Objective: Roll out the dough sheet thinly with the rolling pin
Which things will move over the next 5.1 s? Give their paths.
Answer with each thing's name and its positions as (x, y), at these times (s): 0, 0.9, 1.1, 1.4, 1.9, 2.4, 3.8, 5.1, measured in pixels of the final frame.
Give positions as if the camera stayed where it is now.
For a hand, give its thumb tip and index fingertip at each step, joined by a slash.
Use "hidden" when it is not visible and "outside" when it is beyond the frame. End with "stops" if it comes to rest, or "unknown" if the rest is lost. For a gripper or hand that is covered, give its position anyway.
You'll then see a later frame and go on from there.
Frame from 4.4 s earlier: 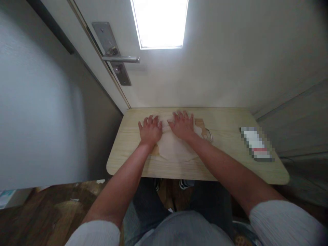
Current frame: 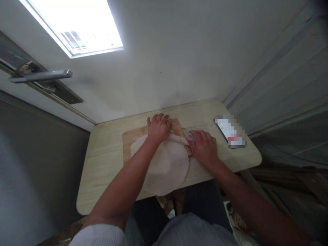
wooden rolling pin: (179, 139) (173, 139) (171, 139) (172, 136) (173, 129) (173, 131) (183, 134) (180, 142)
left hand: (169, 122)/(169, 117) (163, 130)/(162, 123) (162, 130)/(161, 124) (164, 125)/(163, 120) (166, 115)/(165, 115) (165, 117)/(165, 116) (176, 118)/(174, 113) (168, 129)/(166, 119)
right hand: (188, 139)/(190, 133) (177, 136)/(180, 131) (174, 142)/(175, 134) (175, 139)/(176, 129) (175, 124)/(176, 119) (175, 127)/(178, 120) (188, 136)/(194, 133) (189, 145)/(192, 140)

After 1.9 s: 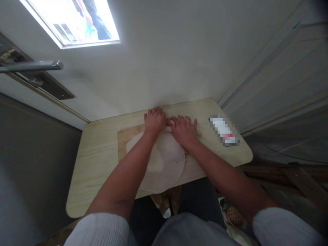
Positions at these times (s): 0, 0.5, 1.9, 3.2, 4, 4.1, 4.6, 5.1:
wooden rolling pin: (170, 128) (170, 129) (180, 132) (176, 140) (176, 128) (175, 127) (177, 131) (176, 139)
left hand: (163, 113)/(162, 113) (162, 116)/(162, 115) (173, 116)/(171, 111) (165, 127)/(162, 118) (164, 110)/(162, 110) (164, 108)/(161, 109) (164, 114)/(163, 113) (163, 128)/(163, 122)
right hand: (172, 122)/(173, 118) (172, 125)/(175, 118) (185, 134)/(190, 132) (185, 144)/(188, 139) (187, 129)/(189, 128) (187, 127)/(189, 127) (187, 132)/(189, 129) (186, 143)/(190, 137)

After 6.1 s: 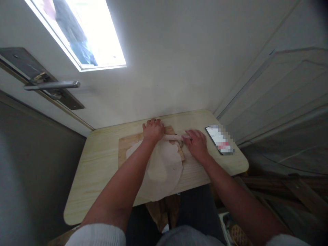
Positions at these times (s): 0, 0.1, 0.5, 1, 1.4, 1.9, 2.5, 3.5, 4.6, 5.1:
wooden rolling pin: (173, 137) (173, 137) (173, 134) (173, 138) (174, 147) (186, 160) (190, 153) (206, 146) (179, 162) (180, 160)
thin dough sheet: (156, 168) (156, 168) (156, 168) (156, 168) (156, 168) (156, 168) (156, 168) (146, 162) (140, 159) (140, 161)
left hand: (162, 124)/(161, 122) (162, 122)/(160, 121) (163, 117)/(160, 118) (162, 125)/(161, 123) (162, 135)/(161, 131) (174, 142)/(173, 136) (180, 133)/(179, 126) (186, 147)/(182, 134) (167, 182)/(167, 169) (168, 142)/(168, 134)
right hand: (184, 136)/(185, 132) (184, 134)/(185, 131) (184, 129)/(184, 129) (184, 138)/(185, 136) (183, 152)/(187, 147) (195, 170)/(198, 165) (197, 160)/(198, 155) (214, 160)/(216, 161) (188, 173)/(192, 170) (189, 170)/(193, 166)

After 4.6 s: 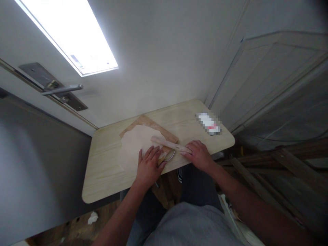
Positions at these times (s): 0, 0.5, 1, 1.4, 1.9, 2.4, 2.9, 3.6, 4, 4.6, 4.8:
wooden rolling pin: (173, 146) (174, 144) (176, 141) (176, 138) (175, 144) (176, 141) (174, 135) (175, 137) (176, 141) (175, 134) (175, 132)
left hand: (164, 161)/(163, 151) (162, 130)/(162, 124) (165, 125)/(165, 123) (166, 122)/(165, 120) (162, 134)/(160, 128) (166, 132)/(164, 126) (166, 124)/(165, 120) (167, 126)/(165, 123) (167, 135)/(164, 129) (167, 124)/(165, 119) (167, 121)/(165, 118)
right hand: (182, 153)/(186, 151) (183, 150)/(186, 147) (182, 144)/(187, 141) (184, 140)/(186, 138) (184, 148)/(187, 142) (184, 144)/(183, 137) (181, 133)/(182, 129) (181, 137)/(183, 134) (182, 144)/(183, 137) (181, 131)/(182, 130) (180, 128)/(182, 129)

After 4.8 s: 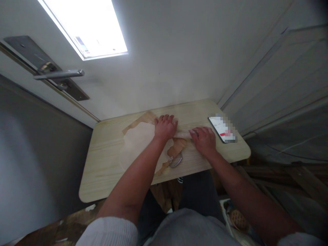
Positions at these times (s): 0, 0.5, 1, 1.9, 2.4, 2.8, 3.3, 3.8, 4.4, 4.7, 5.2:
wooden rolling pin: (183, 135) (176, 142) (172, 142) (171, 132) (171, 131) (171, 136) (171, 138) (168, 130) (167, 127) (169, 130) (170, 136)
left hand: (177, 121)/(174, 117) (165, 123)/(164, 123) (161, 132)/(159, 125) (163, 116)/(162, 116) (162, 113)/(160, 115) (162, 124)/(160, 120) (160, 131)/(158, 125) (160, 119)/(158, 116) (161, 115)/(159, 115) (161, 121)/(160, 118) (163, 131)/(160, 125)
right hand: (190, 132)/(192, 132) (182, 148)/(184, 141) (178, 147)/(180, 141) (177, 127)/(180, 124) (178, 124)/(181, 120) (178, 132)/(181, 128) (177, 136)/(180, 130) (174, 121)/(176, 118) (171, 118)/(175, 114) (173, 123)/(177, 119) (175, 133)/(179, 127)

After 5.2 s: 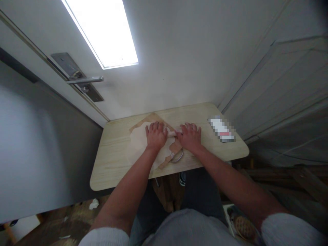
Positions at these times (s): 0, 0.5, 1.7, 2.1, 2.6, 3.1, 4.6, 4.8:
wooden rolling pin: (172, 134) (171, 128) (173, 134) (172, 130) (172, 126) stops
left hand: (166, 129)/(164, 124) (165, 120)/(164, 116) (165, 127)/(164, 124) (166, 121)/(166, 118) (168, 113)/(167, 112) (167, 120)/(166, 119) (171, 114)/(168, 111) (170, 115)/(168, 113)
right hand: (177, 131)/(181, 126) (175, 121)/(179, 120) (176, 134)/(180, 127) (175, 129)/(180, 125) (176, 121)/(179, 117) (176, 128)/(179, 124) (176, 124)/(181, 120) (176, 124)/(180, 121)

